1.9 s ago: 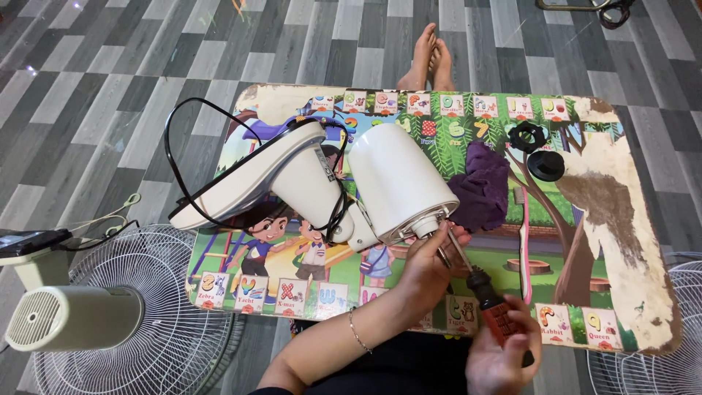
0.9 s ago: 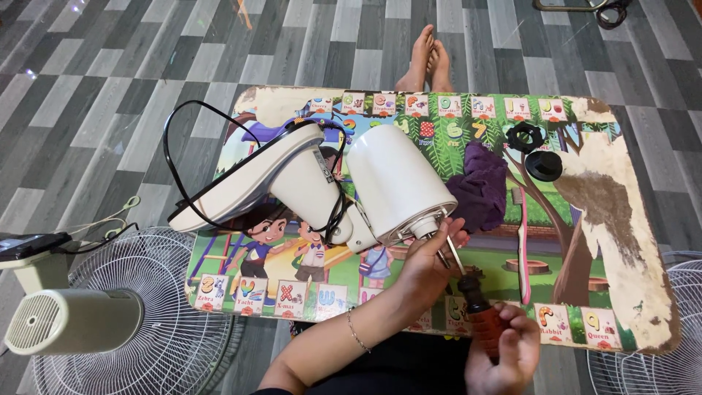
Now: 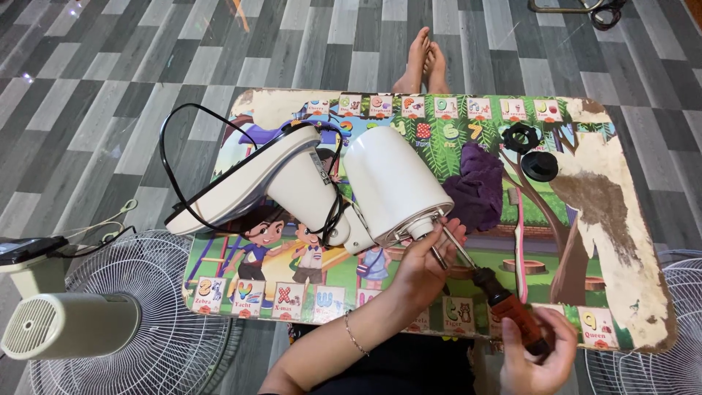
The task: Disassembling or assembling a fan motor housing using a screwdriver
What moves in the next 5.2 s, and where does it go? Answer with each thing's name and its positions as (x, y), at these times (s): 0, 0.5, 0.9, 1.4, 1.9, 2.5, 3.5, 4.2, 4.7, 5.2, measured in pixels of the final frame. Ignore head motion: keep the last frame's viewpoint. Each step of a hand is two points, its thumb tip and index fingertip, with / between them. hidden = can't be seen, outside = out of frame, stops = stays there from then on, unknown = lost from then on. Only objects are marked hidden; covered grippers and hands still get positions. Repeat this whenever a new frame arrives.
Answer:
screwdriver with orange and black handle: (496, 292) (486, 297) (482, 294) (474, 298) (488, 291) (466, 305) (481, 321) (496, 332) (578, 303) (576, 292)
left hand: (435, 227)/(447, 220) (434, 228)/(445, 217) (432, 227)/(442, 216) (434, 226)/(443, 219) (430, 217)/(445, 217) (419, 232)/(433, 242) (423, 232)/(443, 234) (419, 245)/(441, 252) (493, 328)/(490, 329) (484, 300)/(484, 291)
right hand: (505, 322)/(539, 313) (565, 346)/(534, 302) (508, 320)/(513, 297) (506, 312)/(485, 294) (485, 322)/(512, 311) (492, 344)/(498, 308) (495, 367)/(492, 318) (513, 382)/(501, 322) (574, 350)/(570, 308) (562, 329)/(569, 295)

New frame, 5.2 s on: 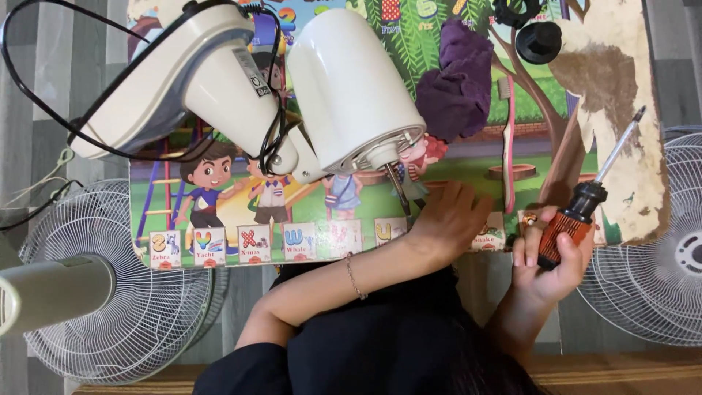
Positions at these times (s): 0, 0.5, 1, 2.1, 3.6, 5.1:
screwdriver with orange and black handle: (589, 194) (596, 203) (589, 203) (439, 235) (417, 234) (413, 240)
left hand: (478, 211)/(479, 203) (466, 254)/(471, 236) (467, 262)/(477, 222) (338, 182)/(326, 101) (335, 171)/(328, 103) (418, 242)/(401, 244)
right hand: (565, 237)/(580, 198) (563, 241)/(599, 206) (557, 240)/(595, 204) (443, 275)/(453, 233) (418, 270)/(432, 234) (440, 275)/(437, 224)

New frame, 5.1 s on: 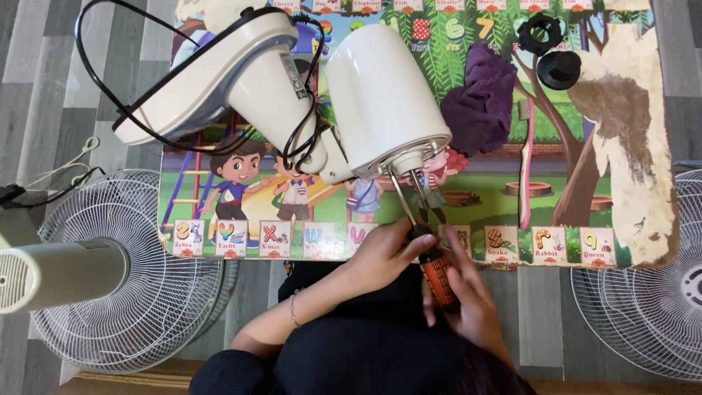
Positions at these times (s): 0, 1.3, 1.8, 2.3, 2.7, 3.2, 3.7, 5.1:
screwdriver with orange and black handle: (423, 240) (440, 224) (435, 230) (424, 243) (449, 222) (482, 186) (471, 196) (466, 204)
white fan body with motor housing and black cord: (307, 103) (307, 103) (307, 103) (307, 103) (307, 103) (306, 124) stops
left hand: (428, 242)/(411, 245) (391, 185)/(378, 142) (410, 203)/(414, 203) (400, 191)/(407, 201) (360, 200)/(371, 188) (310, 149)/(301, 119) (312, 158)/(314, 129) (310, 163)/(309, 125)
right hand: (449, 273)/(446, 227) (448, 261)/(448, 234) (444, 262)/(451, 232) (448, 273)/(420, 263) (450, 249)/(472, 222) (492, 212)/(508, 170) (480, 214)/(495, 200) (520, 231)/(509, 211)

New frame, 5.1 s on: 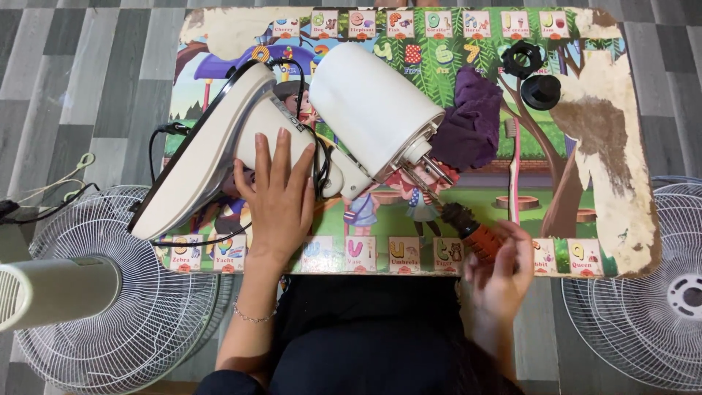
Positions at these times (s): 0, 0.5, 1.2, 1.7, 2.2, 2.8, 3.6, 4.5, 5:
screwdriver with orange and black handle: (458, 216) (463, 213) (461, 216) (460, 216) (459, 216) (457, 220) (456, 220) (455, 221) (448, 226)
right hand: (509, 241)/(499, 222) (530, 252)/(520, 225) (472, 249)/(506, 225) (480, 242)/(481, 227) (536, 239)/(491, 207) (520, 243)/(489, 214) (493, 247)/(480, 232) (464, 245)/(474, 225) (475, 239)/(465, 225)

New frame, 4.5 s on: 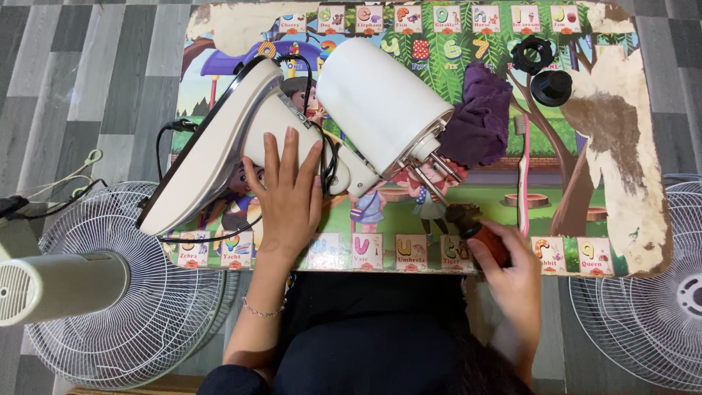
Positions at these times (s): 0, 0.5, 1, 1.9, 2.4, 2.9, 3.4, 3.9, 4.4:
screwdriver with orange and black handle: (462, 218) (455, 223) (470, 214) (468, 213) (469, 215) (467, 216) (470, 212) (475, 207) (472, 212)
right hand: (471, 242)/(481, 222) (482, 236)/(472, 223) (472, 236)/(513, 229) (473, 240)/(515, 213) (491, 231)/(484, 244) (480, 234)/(483, 242) (484, 240)/(500, 229) (544, 228)/(515, 219) (512, 234)/(507, 217)

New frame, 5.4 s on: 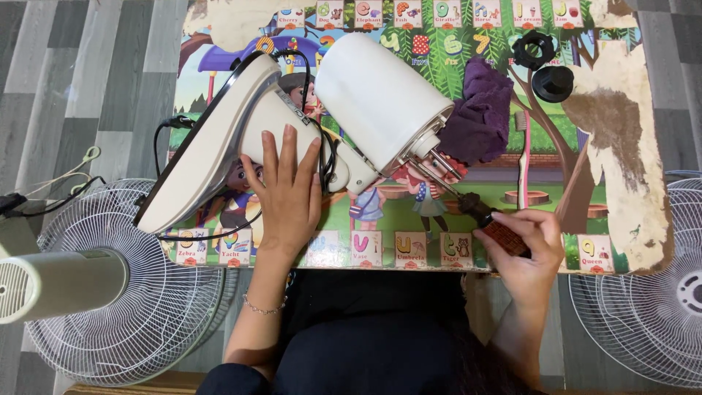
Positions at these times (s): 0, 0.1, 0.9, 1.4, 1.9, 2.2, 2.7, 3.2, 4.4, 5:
screwdriver with orange and black handle: (473, 206) (473, 205) (470, 210) (467, 212) (471, 209) (469, 212) (484, 201) (485, 211) (556, 258) (521, 233)
left hand: (318, 172)/(321, 139) (318, 172)/(321, 139) (319, 171)/(322, 139) (318, 172)/(322, 138) (318, 173)/(322, 139) (318, 172)/(322, 140) (319, 173)/(322, 139) (319, 173)/(324, 140) (453, 214)/(459, 203) (417, 202)/(422, 197)
right hand: (473, 233)/(493, 215) (471, 233)/(500, 210) (479, 237)/(495, 222) (456, 238)/(499, 199) (475, 240)/(501, 217) (488, 232)/(496, 206) (491, 233)/(527, 216) (533, 235)/(530, 227) (644, 295)/(632, 286) (584, 262)/(585, 253)

